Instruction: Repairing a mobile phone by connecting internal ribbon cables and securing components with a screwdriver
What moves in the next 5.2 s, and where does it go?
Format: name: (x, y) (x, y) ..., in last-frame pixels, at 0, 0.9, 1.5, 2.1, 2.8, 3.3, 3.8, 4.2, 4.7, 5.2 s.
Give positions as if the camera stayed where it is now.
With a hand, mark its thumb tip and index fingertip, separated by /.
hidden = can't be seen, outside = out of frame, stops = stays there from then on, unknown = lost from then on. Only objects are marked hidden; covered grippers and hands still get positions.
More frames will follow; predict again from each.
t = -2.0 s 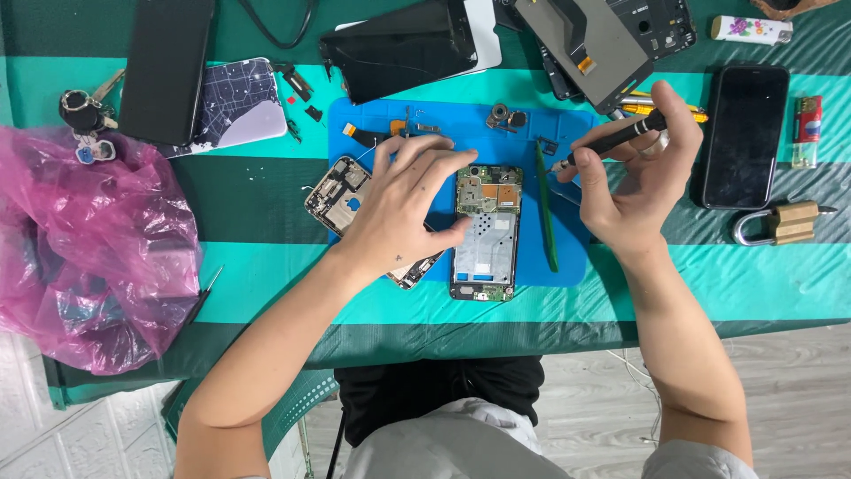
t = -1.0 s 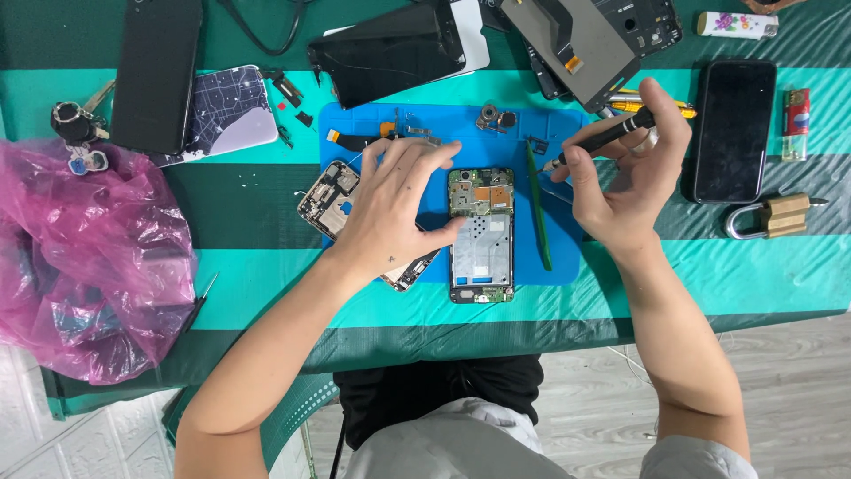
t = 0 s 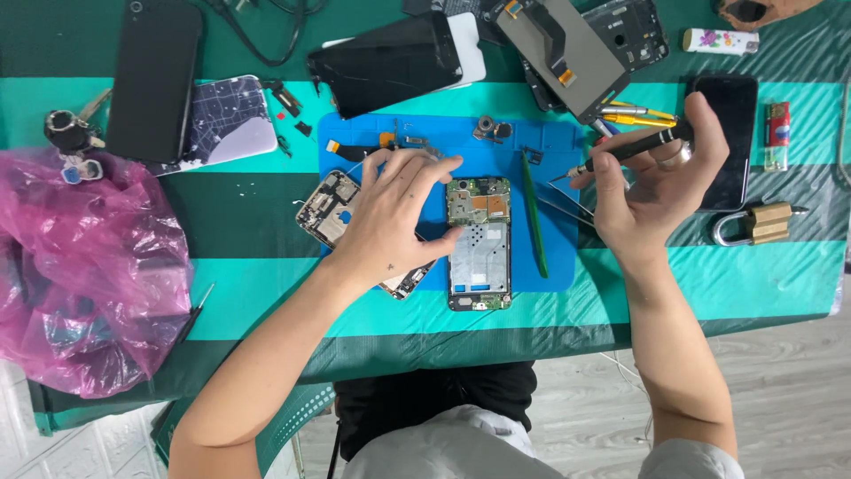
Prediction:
black precision screwdriver: (625, 150) (490, 164) (482, 175) (475, 185) (459, 201) (450, 206) stops
left hand: (466, 230)/(459, 164) (453, 236)/(449, 197) (455, 237)/(444, 200) (456, 237)/(436, 204) (454, 236)/(440, 202) (455, 237)/(442, 195) (455, 238)/(445, 184) (455, 237)/(445, 187) (457, 238)/(447, 182) (457, 242)/(452, 175)
right hand: (607, 150)/(688, 100) (478, 178)/(514, 120) (465, 182)/(495, 131) (456, 194)/(475, 153) (457, 206)/(455, 179) (440, 208)/(436, 184) (435, 218)/(429, 191) (448, 204)/(434, 187) (438, 205)/(440, 189) (435, 217)/(437, 193)

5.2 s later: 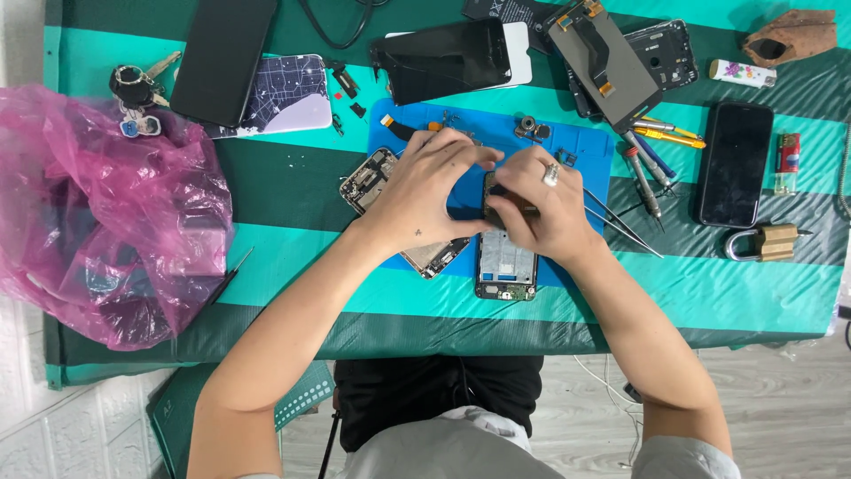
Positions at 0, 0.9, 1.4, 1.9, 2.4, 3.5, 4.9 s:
black precision screwdriver: (499, 190) (495, 190) (498, 188) (501, 186) (500, 190) (504, 190) (625, 145)
gold phone back housing: (396, 210) (396, 210) (396, 210) (396, 210) (396, 210) (396, 210) (418, 216)
left hand: (493, 229)/(498, 163) (493, 229)/(502, 159) (490, 227)/(501, 159) (491, 228)/(502, 159) (490, 228)/(502, 158) (488, 227)/(502, 164) (433, 178)/(448, 186)
right hand: (483, 197)/(490, 174) (489, 192)/(492, 178) (482, 193)/(493, 177) (490, 185)/(500, 167) (487, 189)/(491, 169) (490, 188)/(508, 164) (610, 146)/(646, 106)

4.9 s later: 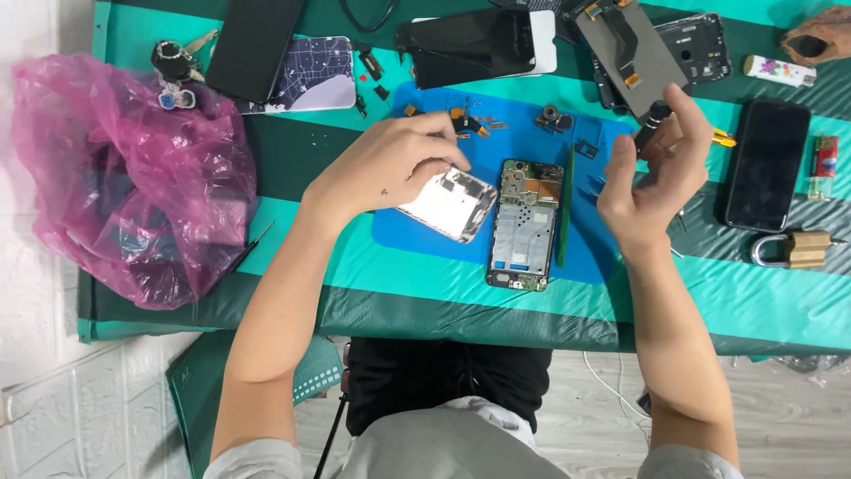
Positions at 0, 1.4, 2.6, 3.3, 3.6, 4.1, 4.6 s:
black precision screwdriver: (646, 132) (632, 110) (575, 183) (583, 177) (583, 178) (600, 184) (629, 133)
gold phone back housing: (432, 197) (463, 178) (370, 140) (335, 135) (346, 144) (321, 143) (321, 143)
black ribbon cable with orange ends: (452, 122) (452, 122) (452, 122) (452, 122) (452, 122) (460, 128) (467, 134)
left hand: (449, 161)/(463, 170) (457, 145)/(480, 133) (356, 97)/(382, 104) (325, 82)/(328, 104) (341, 73)/(339, 82) (461, 139)/(485, 127) (451, 146)/(475, 125)
right hand: (630, 133)/(670, 92) (634, 123)/(635, 90) (547, 191)/(552, 139) (548, 187)/(558, 128) (546, 188)/(556, 130) (577, 190)/(549, 125) (623, 143)/(611, 114)

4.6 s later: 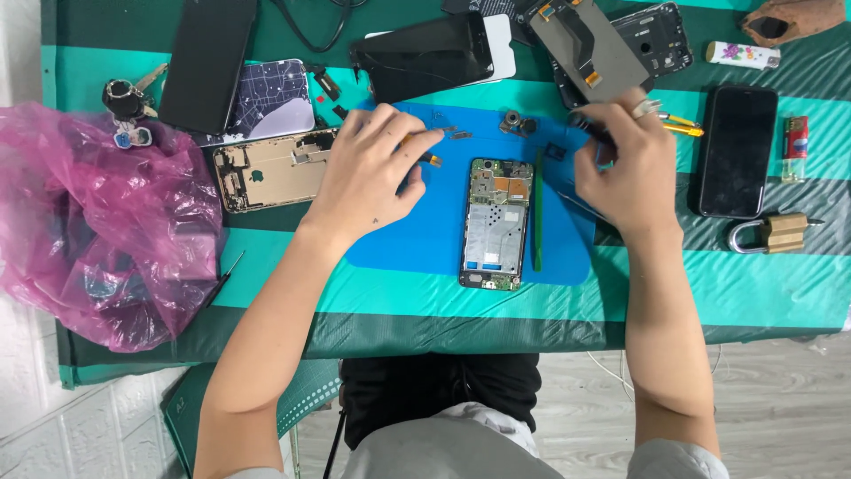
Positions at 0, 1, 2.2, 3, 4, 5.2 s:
black precision screwdriver: (594, 133) (568, 147) hidden (573, 154) stops
black ribbon cable with orange ends: (420, 156) (419, 173) (517, 159) (497, 215) (516, 177) (619, 197)
left hand: (417, 161)/(438, 139) (426, 141)/(431, 121) (482, 244)/(482, 169) (472, 230)/(482, 128) (479, 204)/(485, 183) (501, 197)/(494, 202)
right hand: (591, 142)/(576, 114) (560, 134)/(568, 120) (523, 181)/(524, 167) (509, 227)/(500, 191) (518, 194)/(522, 186) (505, 196)/(527, 156)

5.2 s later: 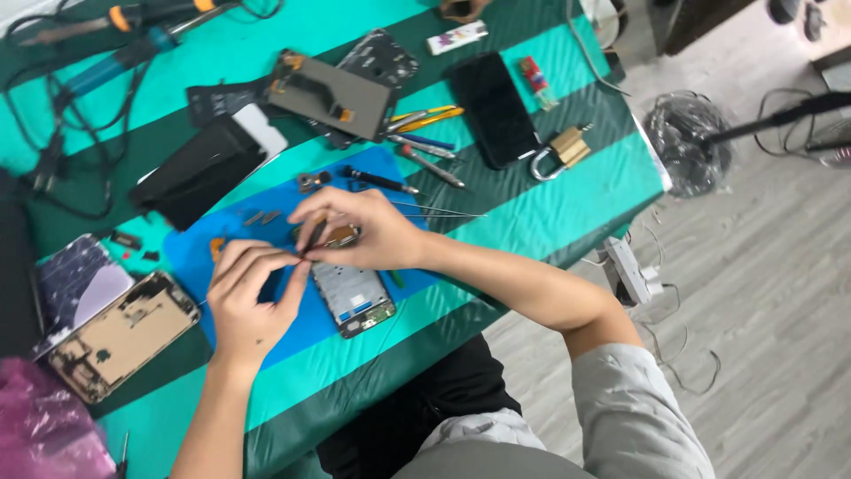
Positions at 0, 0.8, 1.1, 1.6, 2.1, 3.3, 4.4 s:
black ribbon cable with orange ends: (315, 237) (309, 250) (338, 242) (302, 271) (305, 277) stops
left hand: (305, 256)/(301, 264) (293, 254)/(283, 262) (270, 265)/(282, 265) (253, 266)/(273, 265) (252, 268)/(275, 263) (269, 271)/(284, 263) (263, 270)/(282, 266)
right hand: (303, 255)/(289, 219) (290, 263)/(279, 260) (310, 249)/(306, 253) (301, 281)/(302, 283) (308, 285)/(308, 286) (296, 273)/(300, 280) (303, 275)/(303, 281)

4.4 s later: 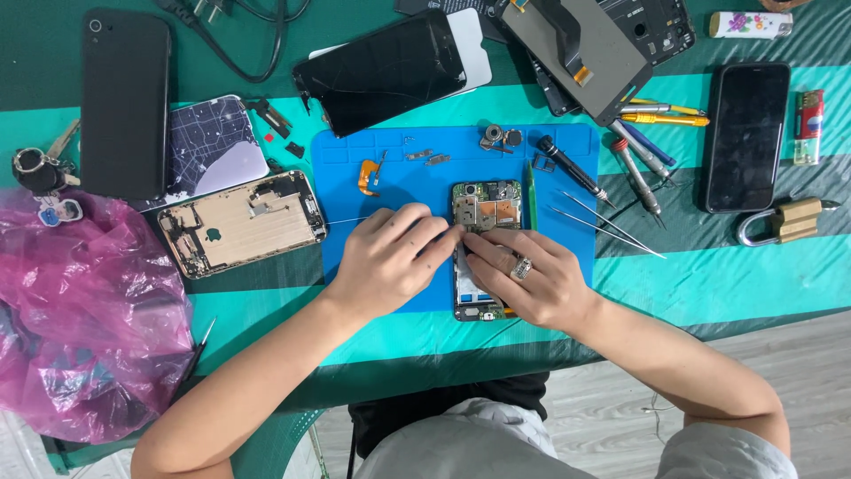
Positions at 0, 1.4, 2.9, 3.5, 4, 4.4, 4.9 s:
right hand: (475, 257)/(473, 263) (470, 257)/(479, 260) (470, 257)/(469, 266) (469, 257)/(469, 263) (466, 254)/(465, 258) (530, 245)/(486, 249) (749, 125)/(776, 107)

